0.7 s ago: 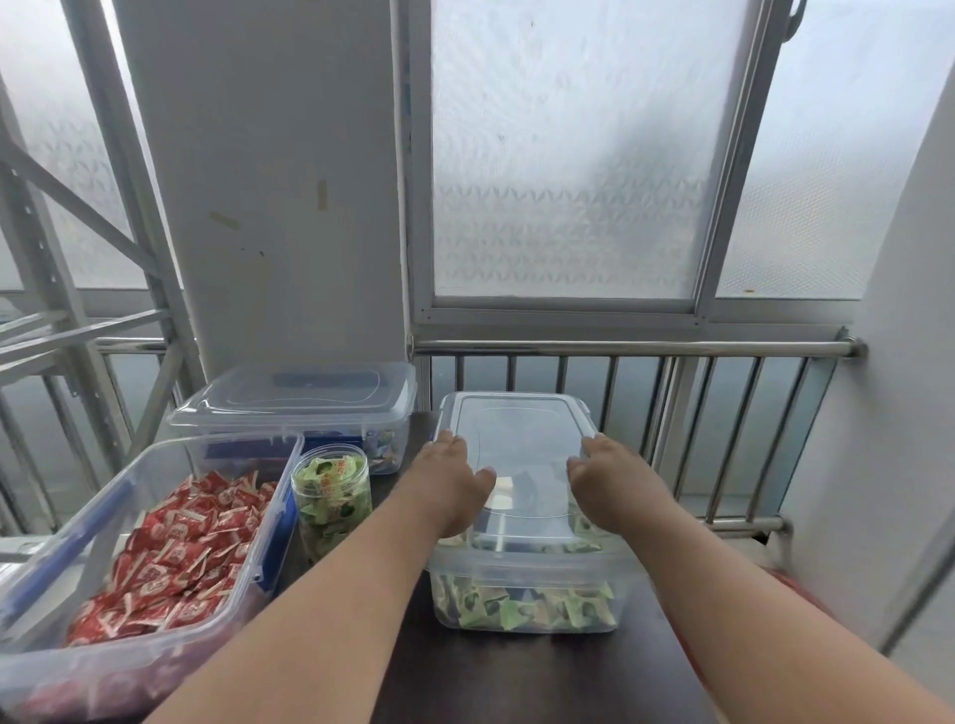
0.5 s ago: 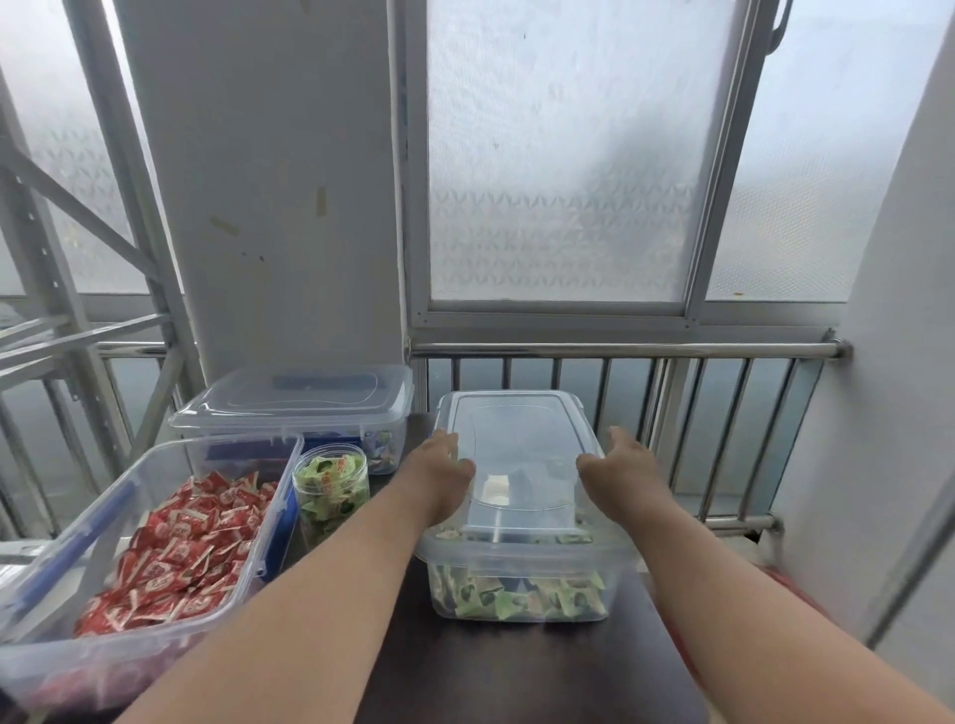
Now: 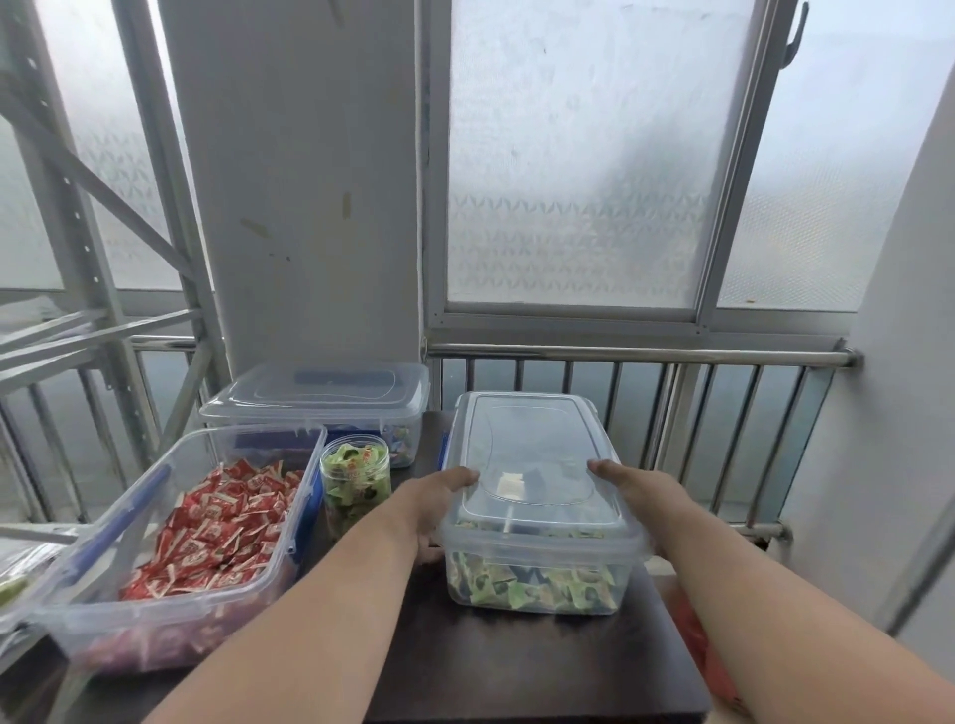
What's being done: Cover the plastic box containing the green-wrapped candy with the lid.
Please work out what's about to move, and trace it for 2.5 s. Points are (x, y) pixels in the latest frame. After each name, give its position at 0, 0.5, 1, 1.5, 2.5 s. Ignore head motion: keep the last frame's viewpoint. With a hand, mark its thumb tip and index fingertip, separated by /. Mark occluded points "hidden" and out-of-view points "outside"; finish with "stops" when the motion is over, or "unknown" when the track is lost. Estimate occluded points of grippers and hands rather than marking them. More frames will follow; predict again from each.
clear plastic lid: (533, 460) (533, 460) (534, 460) (520, 449) (493, 394)
clear plastic box of green-wrapped candy: (534, 557) (534, 558) (534, 559) (523, 544) (492, 461)
left hand: (488, 478)/(474, 495) (472, 464)/(452, 479) (474, 464)/(447, 478) (521, 503)/(488, 476) (486, 429)/(463, 411)
right hand: (584, 467)/(606, 494) (593, 461)/(604, 491) (597, 460)/(595, 475) (554, 474)/(565, 461) (509, 421)/(519, 407)

